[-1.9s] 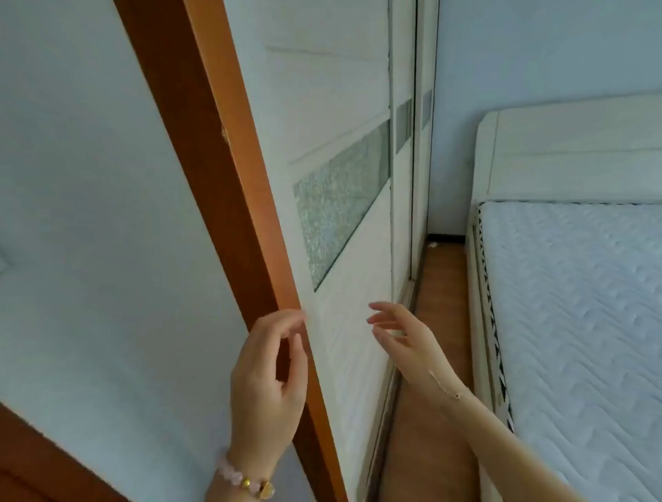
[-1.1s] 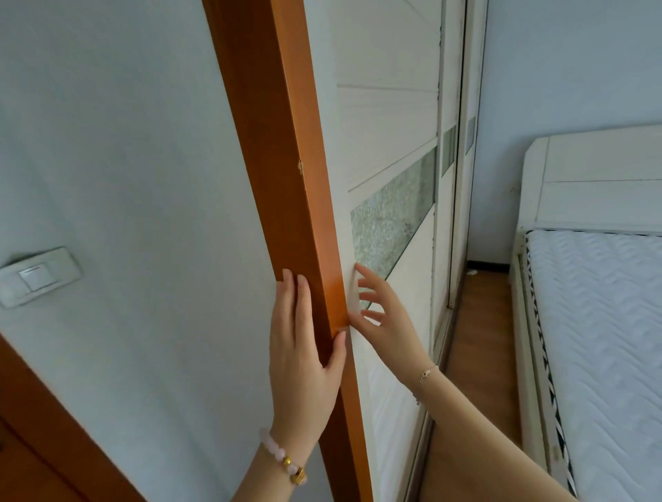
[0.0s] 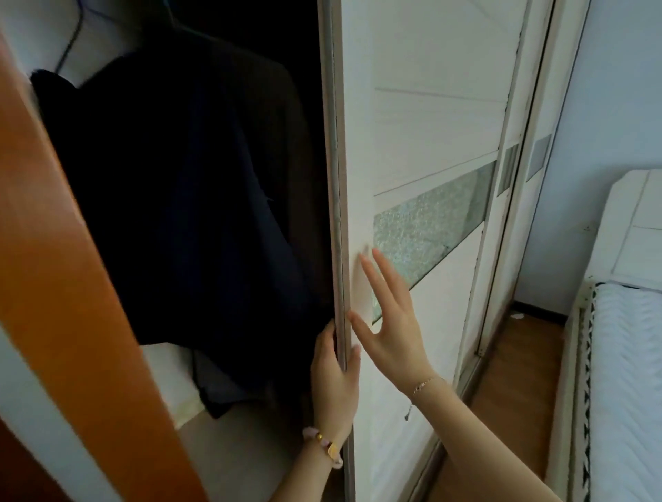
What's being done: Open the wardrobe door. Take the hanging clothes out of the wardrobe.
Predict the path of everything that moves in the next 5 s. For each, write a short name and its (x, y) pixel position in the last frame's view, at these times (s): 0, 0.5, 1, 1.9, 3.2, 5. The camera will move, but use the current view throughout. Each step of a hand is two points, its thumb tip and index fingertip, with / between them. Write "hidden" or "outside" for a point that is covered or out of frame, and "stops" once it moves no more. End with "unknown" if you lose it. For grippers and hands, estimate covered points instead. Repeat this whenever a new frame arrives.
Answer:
white sliding wardrobe door: (422, 230) (461, 200) (481, 182) (491, 153) hidden hidden
black trousers on purple hanger: hidden (312, 163) (312, 163) (312, 163) (307, 150) (309, 142)
black Li-Ning top on blue hanger: hidden hidden (365, 209) (365, 209) (337, 176) (326, 198)
left hand: (360, 344)/(338, 314) (401, 307)/(386, 285) (441, 269)/(428, 256) (469, 238)/(459, 234) (294, 70)/(279, 70) (289, 47)/(261, 40)
right hand: (349, 310)/(364, 253) (396, 272)/(403, 227) (433, 244)/(442, 205) (457, 188)/(461, 168) (345, 75)/(344, 70) (340, 145)/(325, 140)

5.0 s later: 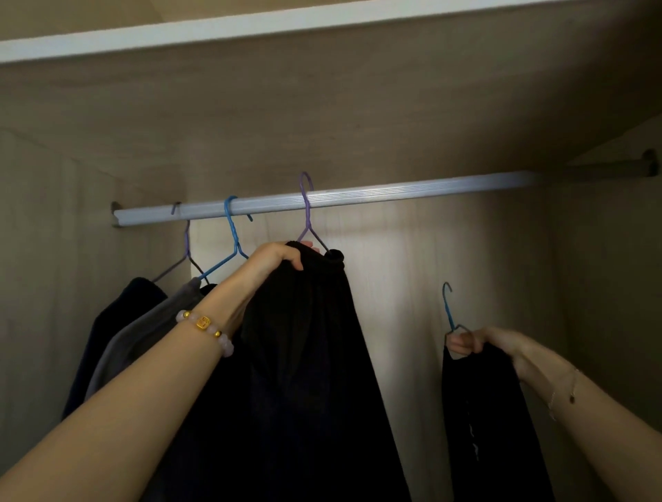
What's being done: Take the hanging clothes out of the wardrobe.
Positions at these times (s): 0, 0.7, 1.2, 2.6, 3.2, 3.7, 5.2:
black trousers on purple hanger: (316, 388) outside outside hidden hidden hidden hidden
black Li-Ning top on blue hanger: (494, 424) outside outside hidden hidden hidden hidden
left hand: (303, 264)/(311, 250) (296, 496)/(321, 424) outside unknown

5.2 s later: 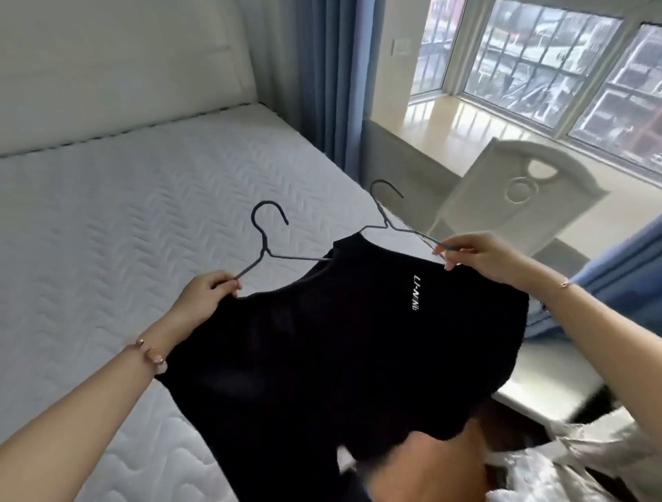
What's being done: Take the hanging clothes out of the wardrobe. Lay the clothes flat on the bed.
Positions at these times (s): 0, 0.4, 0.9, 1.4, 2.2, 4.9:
black trousers on purple hanger: (264, 388) (253, 329) (279, 328) (291, 336) (291, 336) hidden
black Li-Ning top on blue hanger: (424, 342) (377, 283) (368, 280) (366, 291) (366, 291) hidden
left hand: (237, 282)/(242, 291) (227, 233)/(234, 242) (224, 258)/(223, 253) (263, 313)/(272, 306) outside unknown
right hand: (447, 256)/(433, 255) (393, 199)/(383, 198) (353, 222)/(345, 214) (359, 272)/(355, 274) (332, 453)/(335, 462) unknown

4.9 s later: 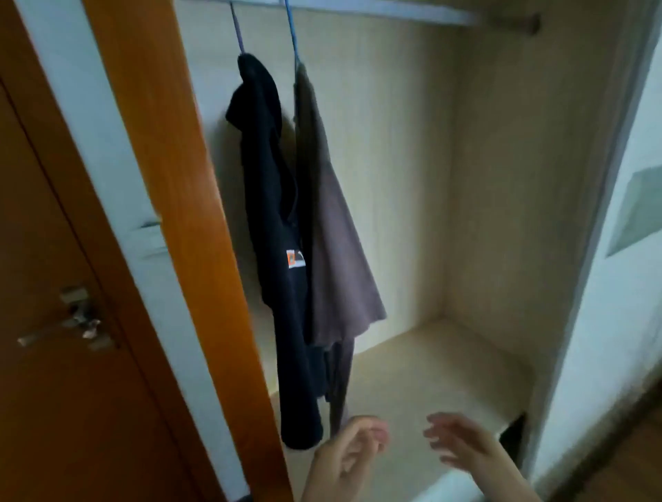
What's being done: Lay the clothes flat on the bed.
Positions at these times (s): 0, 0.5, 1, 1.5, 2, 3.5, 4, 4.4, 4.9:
navy shorts on purple hanger: (277, 248) (277, 248) (281, 197) (297, 185) (293, 194) (394, 443) outside outside hidden
gray cat T-shirt on blue hanger: (333, 248) (333, 248) (331, 200) (363, 180) (382, 190) (509, 443) outside hidden hidden
left hand: (383, 436)/(400, 438) (312, 43)/outside (282, 92)/(282, 89) (279, 82)/(286, 68) (285, 60)/(286, 54) (422, 403)/(420, 360) outside/(490, 480) outside unknown
right hand: (294, 313)/(285, 303) (346, 71)/(340, 63) (316, 84)/(312, 83) (342, 54)/(330, 58) (389, 103)/(365, 93) (549, 396)/(522, 366) outside unknown

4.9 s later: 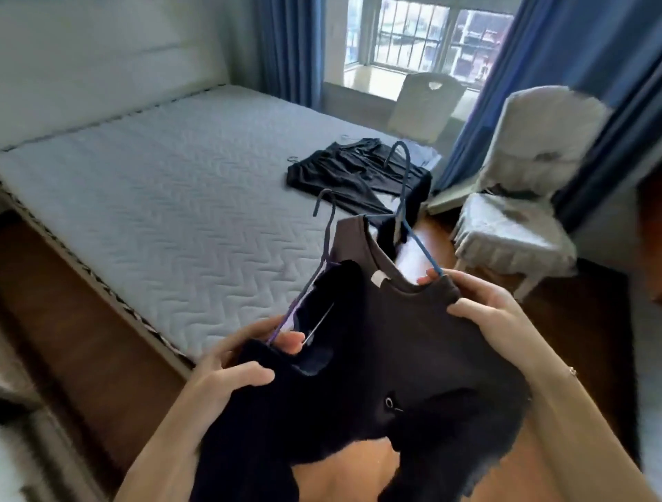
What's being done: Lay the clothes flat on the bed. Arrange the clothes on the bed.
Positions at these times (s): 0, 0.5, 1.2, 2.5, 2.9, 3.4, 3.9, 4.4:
navy shorts on purple hanger: (279, 404) (371, 326) (278, 235) (241, 271) (241, 271) (241, 271) (237, 272) (238, 281)
gray cat T-shirt on blue hanger: (424, 362) (516, 326) (369, 188) (310, 224) stops
left hand: (265, 393)/(291, 328) (382, 274)/(376, 254) (259, 200)/(256, 189) (246, 277)/(247, 275) (255, 321)/(252, 320) (199, 342)/(184, 345) (193, 344)/(193, 350) (190, 385)/(189, 394)
right hand: (440, 308)/(418, 279) (516, 256)/(498, 238) (359, 141)/(348, 137) (312, 221)/(309, 223) (304, 273)/(300, 275) (261, 311)/(265, 311) (252, 315)/(254, 317) (266, 333)/(263, 333)

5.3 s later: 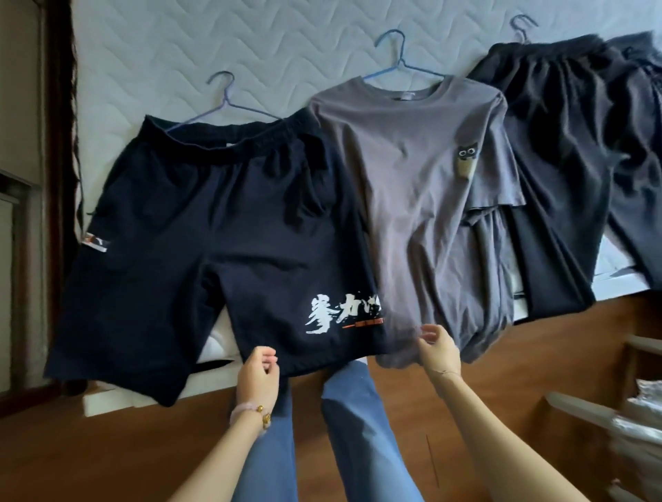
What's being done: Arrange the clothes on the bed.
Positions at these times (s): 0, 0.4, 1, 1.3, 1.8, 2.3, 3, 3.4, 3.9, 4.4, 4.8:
navy shorts on purple hanger: (217, 243) (217, 243) (217, 243) (232, 243) (228, 238) (211, 244) stops
gray cat T-shirt on blue hanger: (424, 212) (424, 212) (424, 212) (424, 214) (443, 215) (450, 221) (452, 218) (450, 221) (447, 217) (451, 238) (437, 249)
left hand: (269, 363)/(275, 354) (367, 327)/(372, 319) (381, 328)/(386, 324) (395, 330)/(400, 328) (413, 349)/(398, 342) (444, 314)/(422, 323) (452, 313)/(465, 305) (415, 309)/(420, 302) (384, 320)/(377, 304) (390, 411)/(353, 413) (325, 443)/(312, 437)
right hand: (416, 339)/(417, 331) (480, 327)/(480, 322) (500, 314)/(511, 305) (501, 318)/(505, 324) (587, 291)/(580, 293) (582, 297)/(581, 311) (577, 299)/(567, 306) (575, 299)/(568, 302) (586, 296)/(580, 302) (578, 307)/(564, 321) (578, 369)/(577, 370)

